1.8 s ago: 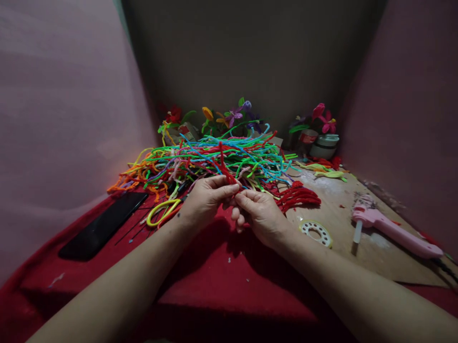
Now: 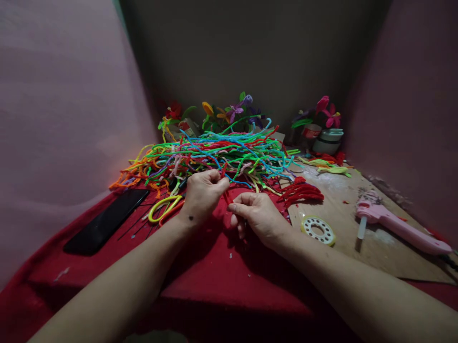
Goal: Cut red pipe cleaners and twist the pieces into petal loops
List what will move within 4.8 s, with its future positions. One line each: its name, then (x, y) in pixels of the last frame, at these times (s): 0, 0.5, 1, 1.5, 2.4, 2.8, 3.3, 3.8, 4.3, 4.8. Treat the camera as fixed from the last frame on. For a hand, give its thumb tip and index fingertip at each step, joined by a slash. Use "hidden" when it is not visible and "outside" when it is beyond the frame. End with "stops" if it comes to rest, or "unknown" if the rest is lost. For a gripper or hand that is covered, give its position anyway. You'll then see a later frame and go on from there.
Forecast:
red pipe cleaner piece: (227, 191) (227, 195) (235, 189) (233, 192) (233, 186) (238, 188) (243, 192) (236, 192) (240, 190) (239, 188)
left hand: (230, 180)/(216, 191) (224, 176)/(222, 176) (243, 189)/(234, 194) (237, 183)/(227, 192) (241, 189)/(233, 195) (238, 189)/(240, 190) (233, 195)/(232, 200) (234, 197)/(224, 202) (236, 192)/(242, 196) (236, 194)/(232, 199)
right hand: (228, 206)/(235, 215) (229, 207)/(236, 215) (234, 200)/(238, 208) (233, 203)/(236, 208) (236, 199)/(236, 201) (239, 197)/(239, 198) (239, 203)/(242, 210) (240, 201)/(239, 211) (238, 197)/(241, 204) (239, 198)/(237, 207)

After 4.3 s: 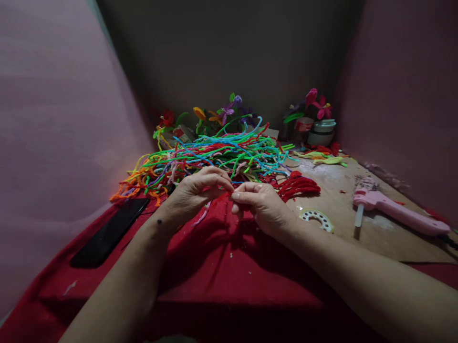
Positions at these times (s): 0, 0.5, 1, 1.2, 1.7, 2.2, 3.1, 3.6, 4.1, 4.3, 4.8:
red pipe cleaner piece: (233, 190) (233, 188) (230, 192) (229, 187) (232, 193) (232, 196) (234, 194) (241, 185) (243, 187) (243, 185) (248, 182)
left hand: (229, 192)/(236, 195) (231, 194)/(227, 199) (228, 190)/(225, 197) (230, 194)/(225, 201) (231, 193)/(228, 200) (233, 192)/(231, 201) (236, 186)/(232, 194) (235, 188)/(233, 190) (241, 201)/(237, 203) (239, 196)/(237, 201) (242, 197)/(243, 191)
right hand: (232, 197)/(236, 204) (234, 198)/(233, 206) (231, 195)/(236, 204) (237, 188)/(229, 185) (231, 200)/(234, 214) (231, 198)/(233, 208) (229, 202)/(233, 207) (236, 189)/(238, 190) (236, 190)/(239, 191) (238, 189)/(243, 191) (245, 186)/(249, 187)

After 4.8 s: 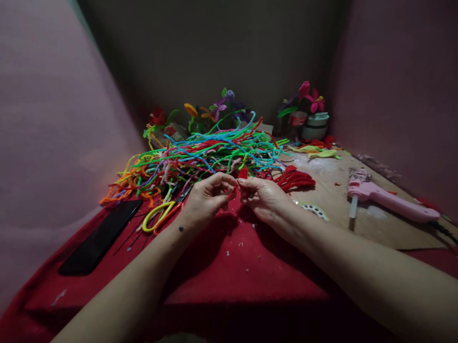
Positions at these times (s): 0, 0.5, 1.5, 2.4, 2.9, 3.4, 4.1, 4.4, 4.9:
red pipe cleaner piece: (242, 178) (237, 179) (235, 189) (240, 181) (237, 184) (234, 188) (238, 187) (233, 188) (231, 187)
left hand: (237, 194)/(237, 188) (231, 191)/(242, 191) (235, 195)/(232, 189) (234, 191)/(235, 180) (230, 191)/(237, 194) (224, 199)/(234, 201) (233, 203)/(242, 203) (234, 197)/(230, 179) (242, 201)/(244, 199)
right hand: (239, 183)/(244, 183) (236, 188)/(240, 189) (234, 200)/(234, 192) (237, 186)/(240, 186) (235, 190)/(240, 192) (235, 196)/(239, 199) (234, 198)/(241, 203) (229, 194)/(236, 199) (227, 191)/(229, 195)

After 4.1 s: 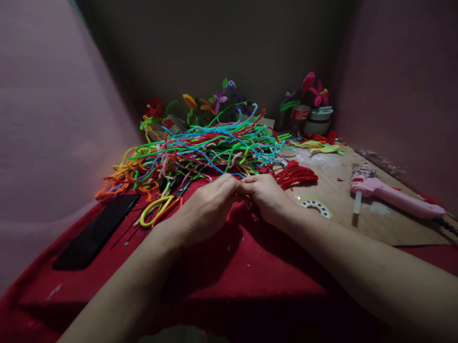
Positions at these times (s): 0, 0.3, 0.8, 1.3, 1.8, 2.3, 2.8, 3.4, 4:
red pipe cleaner piece: (239, 181) (234, 182) (232, 181) (236, 180) (239, 185) (239, 185) (234, 176) (230, 176) (230, 176)
left hand: (234, 198)/(243, 197) (235, 191)/(231, 173) (244, 195)/(246, 193) (241, 196)/(230, 210) (243, 201)/(228, 213) (239, 192)/(236, 193) (235, 184)/(229, 186) (230, 184)/(226, 185) (234, 188)/(231, 187)
right hand: (235, 192)/(242, 197) (230, 188)/(237, 193) (228, 185)/(230, 189) (232, 179)/(234, 181) (239, 171)/(243, 179) (237, 172)/(239, 179) (234, 176)/(234, 181) (232, 183)/(238, 182) (234, 175)/(239, 178)

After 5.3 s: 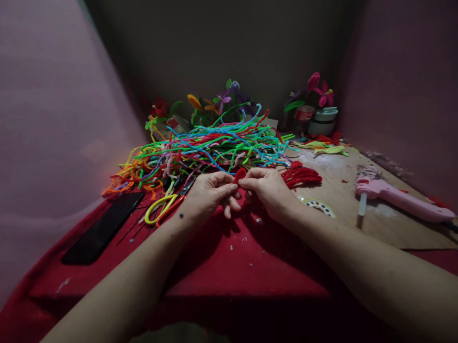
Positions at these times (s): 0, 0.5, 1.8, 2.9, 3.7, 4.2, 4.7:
red pipe cleaner piece: (240, 176) (241, 178) (237, 175) (234, 189) (229, 184) (236, 186) (238, 179)
left hand: (243, 188)/(241, 188) (242, 189)/(240, 190) (239, 186)/(236, 194) (235, 185)/(231, 189) (227, 170)/(227, 181) (236, 184)/(233, 190) (239, 188)/(233, 195)
right hand: (239, 182)/(246, 188) (240, 175)/(242, 181) (235, 181)/(235, 186) (228, 197)/(236, 206) (231, 195)/(237, 204) (234, 200)/(242, 206) (235, 182)/(244, 191)

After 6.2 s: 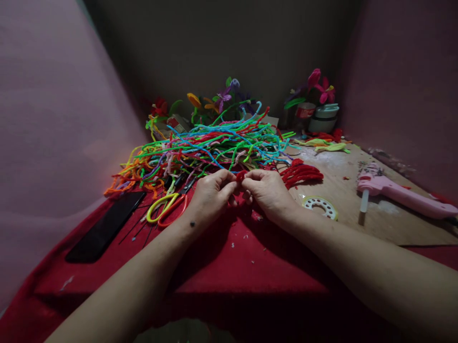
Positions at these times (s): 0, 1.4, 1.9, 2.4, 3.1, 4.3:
red pipe cleaner piece: (240, 179) (232, 178) (234, 185) (236, 184) (238, 177) (239, 176)
left hand: (240, 184)/(240, 186) (236, 180)/(238, 183) (239, 182)/(236, 185) (234, 177)/(234, 184) (232, 187)/(232, 192) (237, 185)/(237, 191)
right hand: (243, 184)/(241, 188) (234, 187)/(239, 193) (232, 193)/(234, 201) (231, 195)/(237, 202) (234, 187)/(240, 186) (239, 176)/(240, 179)

